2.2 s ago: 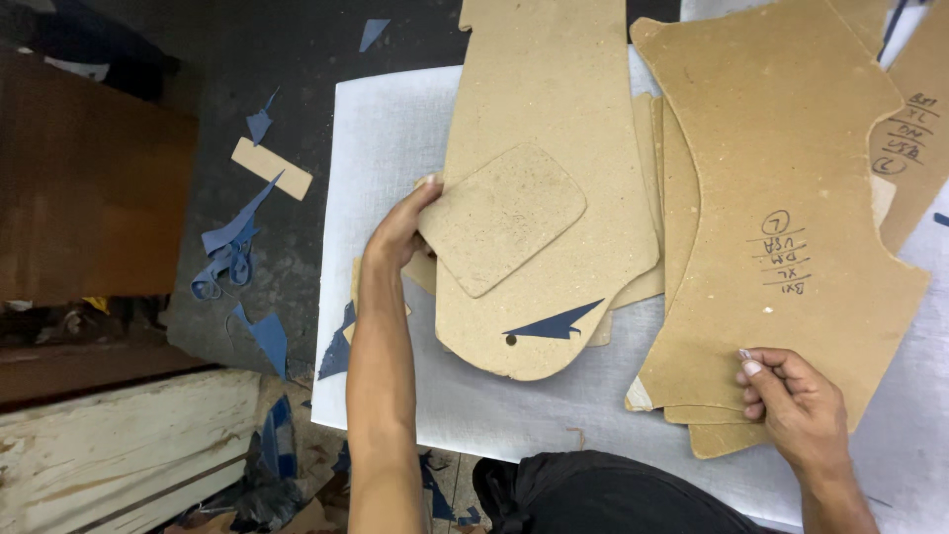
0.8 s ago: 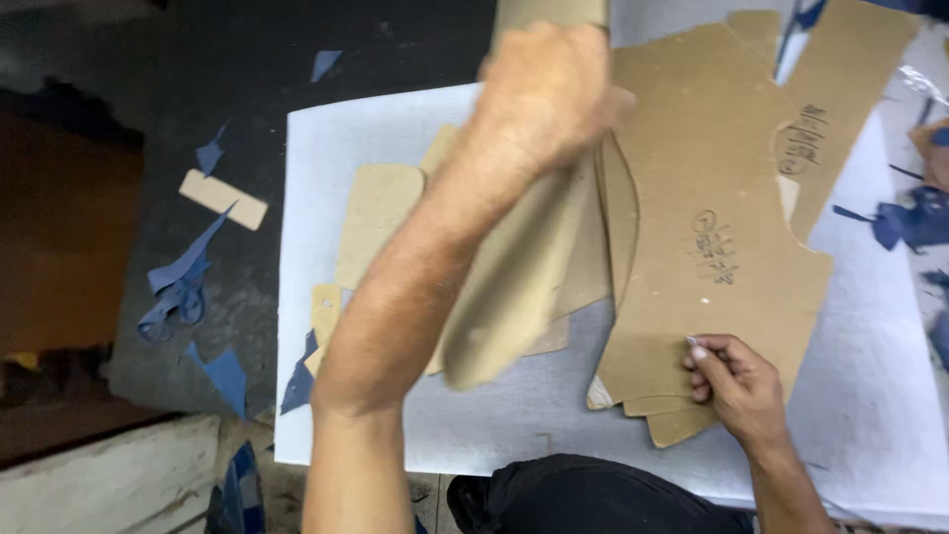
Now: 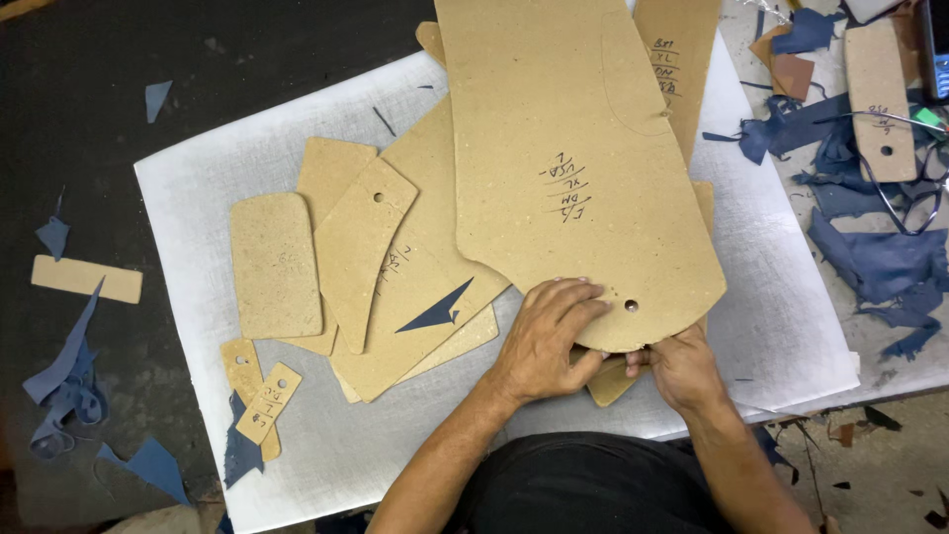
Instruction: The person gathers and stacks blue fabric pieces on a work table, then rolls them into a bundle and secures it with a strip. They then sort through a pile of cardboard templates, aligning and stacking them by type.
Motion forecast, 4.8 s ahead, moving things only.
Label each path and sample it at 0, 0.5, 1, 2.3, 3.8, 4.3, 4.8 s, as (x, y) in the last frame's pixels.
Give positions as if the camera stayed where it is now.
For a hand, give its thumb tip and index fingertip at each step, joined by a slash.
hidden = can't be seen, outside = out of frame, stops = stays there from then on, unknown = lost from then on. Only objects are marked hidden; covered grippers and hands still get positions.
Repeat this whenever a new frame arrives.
large cardboard sleeve template: (560, 111) (526, 152) (508, 128) stops
rounded cardboard pocket template: (276, 266) (276, 266) (256, 282) (173, 317) stops
curved cardboard template: (360, 240) (360, 240) (319, 244) (526, 293) (502, 282) (484, 304) (470, 312)
long brown rectangular template: (329, 178) (329, 178) (329, 178) (329, 178) (592, 233) (588, 243) (579, 259)
thin white string: (631, 343) (661, 380) hidden (591, 332) hidden hidden (637, 329)
left hand: (598, 356)/(604, 308) (621, 324)/(612, 315) (341, 237)/(333, 206) (532, 313)/(541, 295) (609, 322)/(606, 285) (612, 334)/(605, 324) (317, 292)/(319, 249)
right hand: (643, 320)/(632, 314) (678, 320)/(679, 295) (638, 323)/(626, 305) (644, 311)/(640, 296) (643, 329)/(633, 325) (658, 323)/(655, 300) (643, 332)/(641, 324)

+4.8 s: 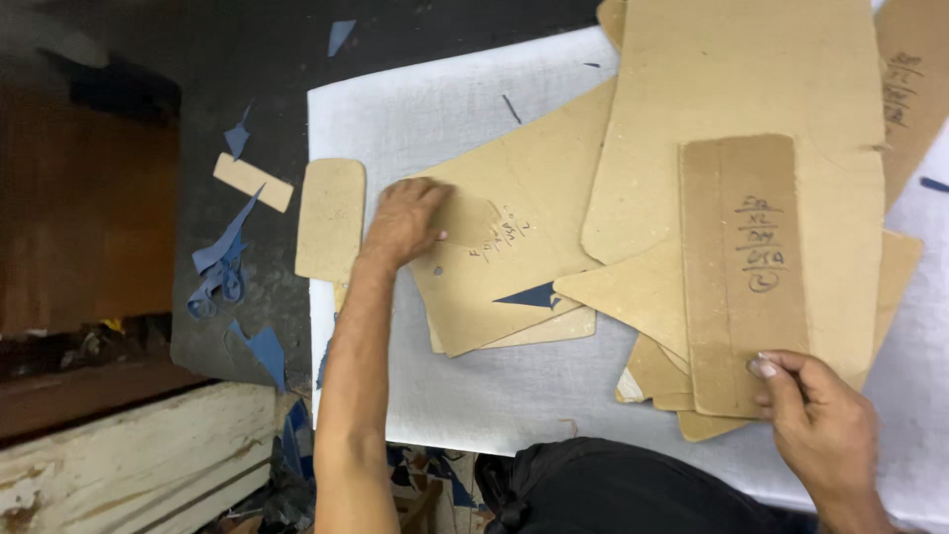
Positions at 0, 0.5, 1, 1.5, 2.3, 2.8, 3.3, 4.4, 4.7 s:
small brown notched template: (463, 217) (454, 227) (330, 187) stops
wide cardboard panel template: (534, 200) (534, 200) (507, 196) (308, 175) (822, 205) (761, 210) (718, 202) (758, 189) (758, 189)
triangular cardboard template: hidden hidden hidden hidden (439, 247) (439, 247) (439, 247) (743, 299) (750, 297)
thin white string: (758, 363) (741, 354) (757, 364) (739, 362) hidden hidden hidden hidden hidden
left hand: (430, 234)/(442, 193) (436, 241)/(430, 215) (413, 264)/(373, 254) (211, 276)/(191, 260) (741, 383)/(769, 339) (764, 367)/(771, 343) (718, 353)/(713, 337) (674, 320)/(668, 274) (698, 349)/(706, 321)
right hand: (766, 369)/(764, 359) (747, 366)/(741, 356) (783, 364)/(778, 365) (760, 352)/(754, 345) (768, 349)/(755, 339) (769, 363)/(796, 327) (757, 367)/(757, 349) (728, 351)/(715, 353) (716, 361)/(705, 363)

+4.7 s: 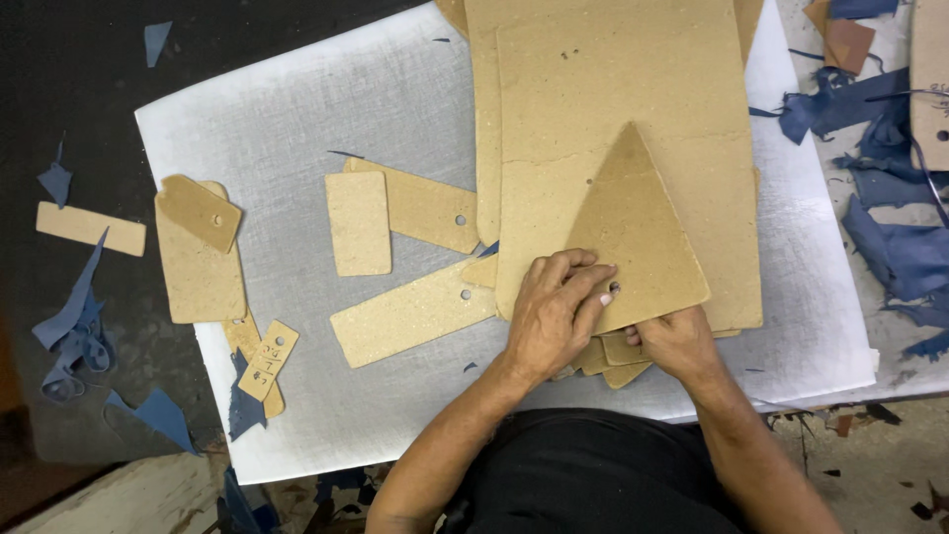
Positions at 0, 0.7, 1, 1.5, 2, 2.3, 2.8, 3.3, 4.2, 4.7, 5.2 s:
small brown notched template: (200, 214) (200, 214) (200, 214) (200, 214) (200, 214) (200, 214) (200, 214) (200, 214) (200, 214) (208, 184) (610, 254)
slant-ended cardboard template: (423, 208) (423, 208) (396, 184) (478, 148) (595, 220) (607, 228) (592, 235) hidden hidden hidden hidden
long pale rectangular template: (414, 313) (414, 313) (414, 313) (414, 313) (414, 313) (414, 313) (401, 340) (578, 247) (408, 306) stops
thin white string: hidden (707, 370) (632, 294) (624, 278) (664, 321) (694, 354) (608, 285) hidden hidden hidden hidden
left hand: (608, 295)/(611, 266) (622, 299)/(617, 293) (468, 219)/(492, 176) (509, 217)/(488, 217) (587, 308)/(609, 262) (626, 295)/(620, 286) (460, 324)/(442, 276) (593, 301)/(591, 303) (498, 246)/(503, 224) (232, 207)/(229, 203) (594, 316)/(589, 272)
right hand: (633, 298)/(624, 302) (718, 280)/(717, 247) (628, 298)/(618, 280) (632, 287)/(623, 278) (635, 285)/(621, 285) (703, 280)/(710, 242) (622, 304)/(613, 285) (637, 294)/(623, 283) (644, 278)/(640, 272) (644, 291)/(636, 283) (635, 288)/(622, 288)

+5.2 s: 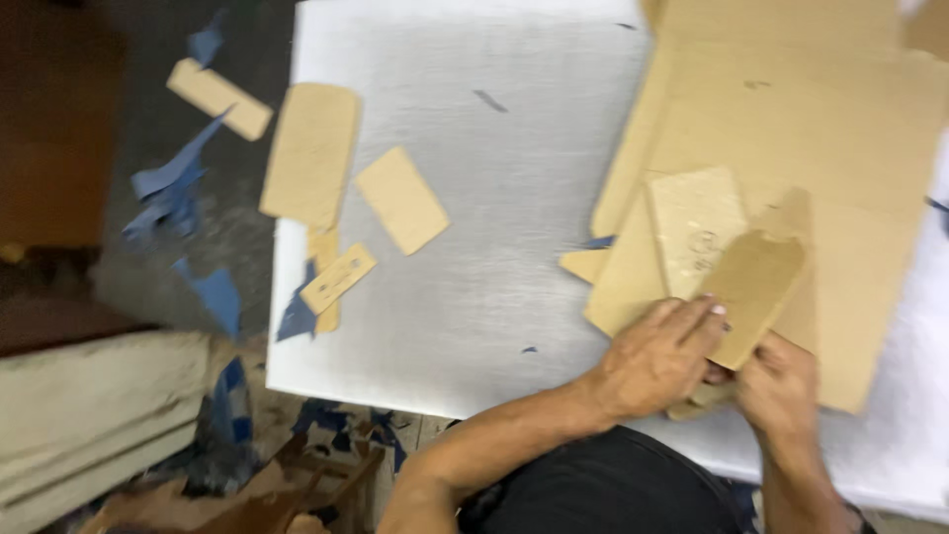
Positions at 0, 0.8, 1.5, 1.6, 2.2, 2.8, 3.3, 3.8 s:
large cardboard sleeve template: (630, 141) (630, 141) (630, 141) (630, 141) (630, 141) (630, 141) (701, 65) (649, 71)
curved cardboard template: (583, 264) (583, 264) (583, 264) (583, 264) (583, 264) (583, 264) (635, 227) (549, 202)
small brown notched template: (752, 294) (733, 278) (777, 300) (777, 300) (777, 300) (793, 260) (837, 268) (719, 299)
wide cardboard panel template: (771, 171) (771, 171) (771, 171) (771, 171) (771, 171) (771, 171) outside (835, 212)
triangular cardboard template: (796, 297) (796, 297) (796, 297) (796, 297) (796, 297) (796, 297) outside (831, 389)
long pale rectangular template: (701, 237) (701, 237) (701, 237) (701, 237) (701, 237) outside outside (784, 415)
small two-hole cardboard tag: (338, 277) (338, 277) (362, 260) (372, 247) (747, 293) (781, 272) (871, 323) (702, 372)
thin white string: hidden hidden hidden hidden hidden (822, 397) (803, 417) (679, 443)
left hand: (712, 348)/(725, 304) (735, 342)/(735, 329) (356, 258)/(349, 245) (372, 248)/(368, 243) (759, 329)/(770, 299) (840, 340)/(831, 333) (940, 251)/(921, 261) (645, 399)/(660, 361)

